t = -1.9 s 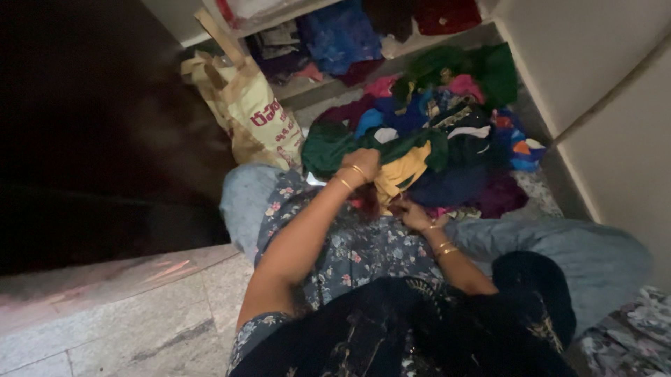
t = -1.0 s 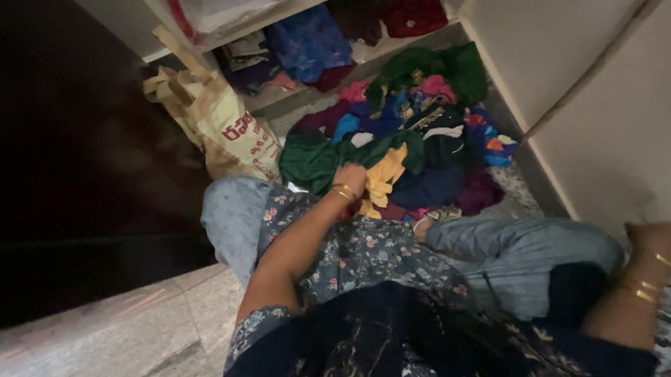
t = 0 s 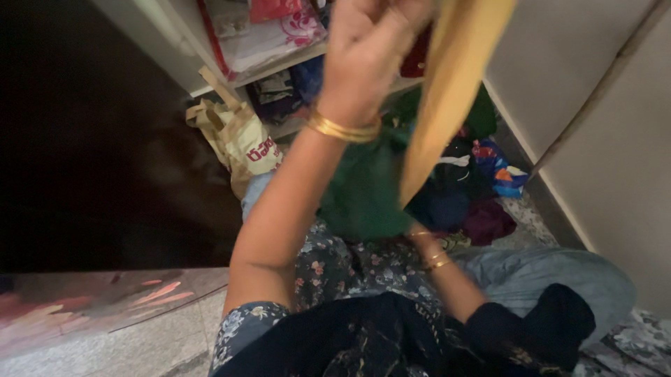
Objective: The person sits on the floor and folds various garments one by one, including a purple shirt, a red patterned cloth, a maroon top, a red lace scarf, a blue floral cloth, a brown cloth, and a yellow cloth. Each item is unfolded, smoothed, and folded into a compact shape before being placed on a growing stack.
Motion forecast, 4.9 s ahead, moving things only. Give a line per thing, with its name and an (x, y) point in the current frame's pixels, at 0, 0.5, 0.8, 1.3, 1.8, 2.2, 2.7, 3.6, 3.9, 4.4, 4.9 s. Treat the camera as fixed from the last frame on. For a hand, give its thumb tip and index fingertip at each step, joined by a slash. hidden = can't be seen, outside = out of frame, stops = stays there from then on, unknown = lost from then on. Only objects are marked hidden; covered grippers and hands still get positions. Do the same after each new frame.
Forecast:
yellow cloth: (453, 89) (428, 168) (465, 185) (420, 157) (442, 165) (416, 160) (429, 146) (424, 135) (398, 145) (427, 138) (399, 148)
plain dark green garment: (367, 194) (296, 213) stops
left hand: (407, 6)/(414, 13) (365, 127)/(367, 109) (443, 194)/(450, 159) (413, 134)/(418, 105) (408, 185)/(412, 181) (413, 135)/(415, 137) (396, 131)/(395, 123) (415, 130)/(416, 115) (396, 113)/(397, 111) (412, 144)/(407, 96) (387, 98)/(369, 59)
right hand: (374, 213)/(369, 204) (484, 159)/(488, 152) (469, 157)/(467, 147) (438, 165)/(433, 150) (495, 130)/(482, 131) (457, 140)/(449, 132) (475, 123)/(480, 106) (474, 116)/(505, 76) (454, 124)/(458, 109) (481, 123)/(482, 122) (401, 171)/(378, 166)

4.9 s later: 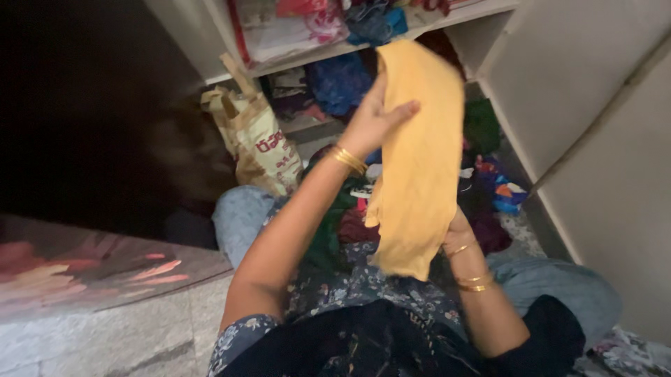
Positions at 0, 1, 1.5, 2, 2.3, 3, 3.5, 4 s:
yellow cloth: (419, 157) (421, 195) (425, 184) (428, 167) (435, 174) (403, 183) (415, 164) (406, 176)
left hand: (415, 106)/(399, 65) (378, 177)/(377, 171) (208, 330)/(207, 318) (369, 226)/(376, 204) (415, 201)/(430, 182) (354, 132)/(362, 129) (428, 138)/(429, 142) (424, 146)/(449, 125)
right hand: (418, 180)/(395, 173) (449, 179)/(433, 174) (449, 164)/(430, 158) (464, 149)/(434, 136) (458, 162)/(439, 151) (464, 169)/(448, 174) (452, 142)/(429, 147) (422, 199)/(422, 160)

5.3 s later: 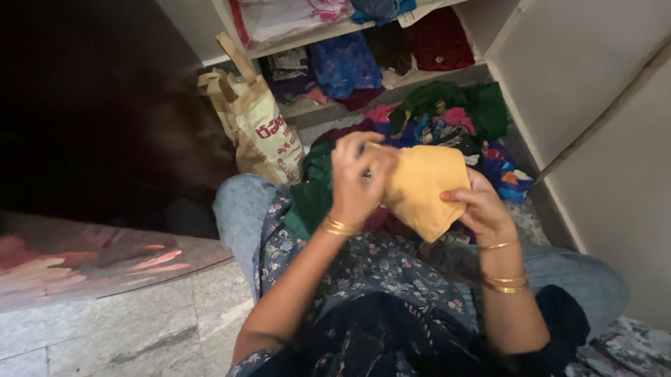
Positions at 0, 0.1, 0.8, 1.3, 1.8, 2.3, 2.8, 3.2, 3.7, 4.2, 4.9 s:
yellow cloth: (425, 188) (431, 190) (429, 190) (489, 80) (440, 149) (407, 138) (407, 103) (412, 74) (403, 39) (403, 39) hidden
green garment with gold trim: (453, 105) (453, 105) (453, 105) (453, 105) (453, 105) (453, 105) (453, 105) (453, 105) (463, 8) (471, 12) (484, 114)
left hand: (395, 165)/(395, 153) (419, 178)/(418, 168) (280, 154)/(292, 153) (295, 194)/(284, 160) (418, 117)/(414, 106) (383, 128)/(389, 118) (396, 104)/(390, 79) (394, 86)/(397, 78) (373, 77)/(371, 71) (417, 119)/(415, 108) (425, 34)/(447, 17)
right hand: (444, 196)/(433, 167) (442, 195)/(432, 168) (448, 195)/(441, 164) (501, 91)/(500, 56) (500, 109)/(486, 97) (434, 129)/(434, 104) (422, 106)/(429, 95) (424, 73)/(426, 64) (420, 88)/(421, 80) (423, 97)/(423, 102) (489, 134)/(496, 115)

